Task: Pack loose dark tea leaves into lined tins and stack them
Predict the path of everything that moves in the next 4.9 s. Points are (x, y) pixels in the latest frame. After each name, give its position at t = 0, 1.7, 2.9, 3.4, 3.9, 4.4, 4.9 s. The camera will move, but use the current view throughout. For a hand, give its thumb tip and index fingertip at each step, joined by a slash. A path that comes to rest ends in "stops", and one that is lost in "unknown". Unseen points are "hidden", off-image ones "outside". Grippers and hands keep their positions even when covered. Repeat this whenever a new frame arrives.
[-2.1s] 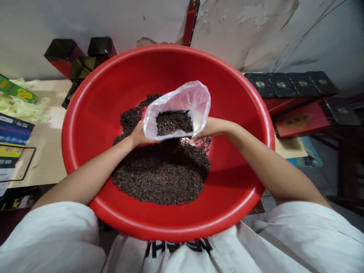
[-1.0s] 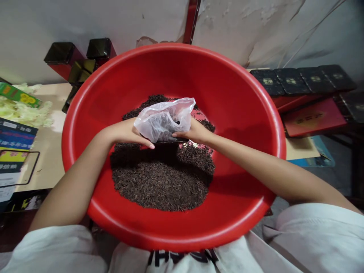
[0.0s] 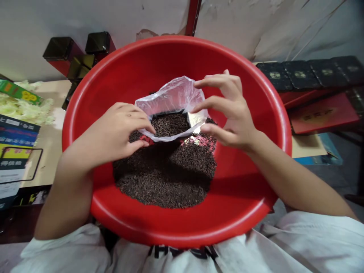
red and black rectangular tin: (169, 129) (171, 129) (171, 138) (171, 138) (175, 135) stops
clear plastic liner bag with tea: (171, 110) (174, 114) (171, 128) (173, 122) (180, 121) (176, 120) (175, 119)
left hand: (156, 142)/(154, 137) (161, 129)/(159, 134) (176, 124)/(168, 114) (167, 114)/(163, 123) (169, 129)/(173, 126) (168, 127)/(165, 119) (168, 130)/(181, 118)
right hand: (198, 126)/(190, 115) (180, 127)/(184, 127) (174, 133)/(172, 132) (176, 141)/(171, 114) (173, 125)/(170, 123) (178, 135)/(182, 117) (178, 119)/(177, 122)

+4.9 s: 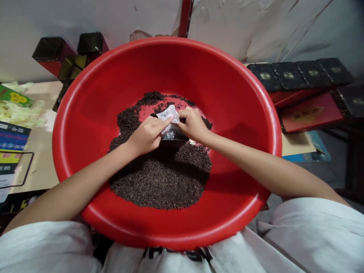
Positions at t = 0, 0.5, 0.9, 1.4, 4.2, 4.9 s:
clear plastic liner bag with tea: (169, 120) (165, 127) (168, 129) (166, 129) (171, 129) hidden
black tin lid with gold emblem: (194, 124) (194, 124) hidden hidden (210, 85) (169, 131)
left hand: (162, 130)/(175, 118) (164, 125)/(167, 116) (165, 124)/(163, 120) (170, 135)/(169, 124) (164, 120)/(162, 110) (168, 155)/(170, 113)
right hand: (172, 120)/(172, 122) (166, 126)/(164, 128) (165, 119)/(167, 114) (170, 135)/(169, 125) (206, 100)/(205, 91) (170, 151)/(162, 125)

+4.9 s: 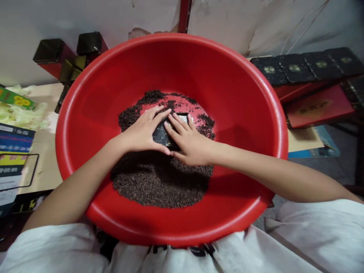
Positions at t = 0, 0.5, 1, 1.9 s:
left hand: (170, 154)/(171, 111) (169, 147)/(170, 110) (160, 116)/(160, 118) (161, 110)/(158, 118)
right hand: (172, 150)/(163, 124) (173, 147)/(169, 109) (175, 122)/(176, 117) (177, 122)/(172, 119)

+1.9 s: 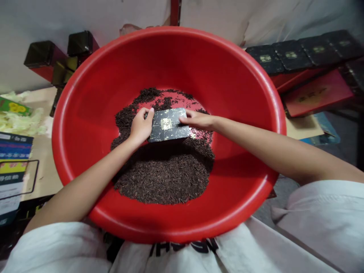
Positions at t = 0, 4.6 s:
red and black rectangular tin: (169, 135) (301, 96)
black tin lid with gold emblem: (168, 124) (335, 83)
left hand: (156, 107)/(154, 116) (323, 128)/(314, 118)
right hand: (173, 119)/(169, 116) (340, 137)/(355, 138)

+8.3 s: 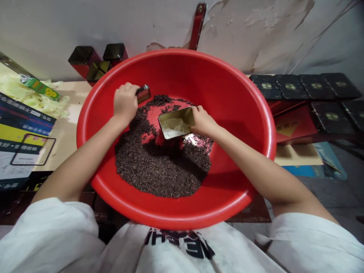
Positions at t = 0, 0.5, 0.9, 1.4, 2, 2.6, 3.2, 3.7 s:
red and black rectangular tin: (176, 125) (173, 126) (173, 129) (176, 135) stops
black tin lid with gold emblem: (142, 94) (145, 121) stops
empty clear plastic liner bag: (175, 128) (172, 131) (175, 134) (179, 137) (170, 131) (175, 114) (179, 113) (184, 122)
left hand: (134, 97)/(140, 91) (150, 130)/(152, 125) (179, 146)/(175, 147) (169, 128)/(171, 132) (161, 118)/(163, 119) (176, 123)/(181, 119) (189, 151)/(210, 154) (205, 173)/(207, 176)
right hand: (190, 126)/(189, 110) (181, 120)/(183, 110) (184, 122)/(183, 120) (184, 124)/(182, 121) (177, 118)/(179, 111) (184, 108)/(186, 105) (204, 91)/(203, 91) (188, 141)/(181, 153)

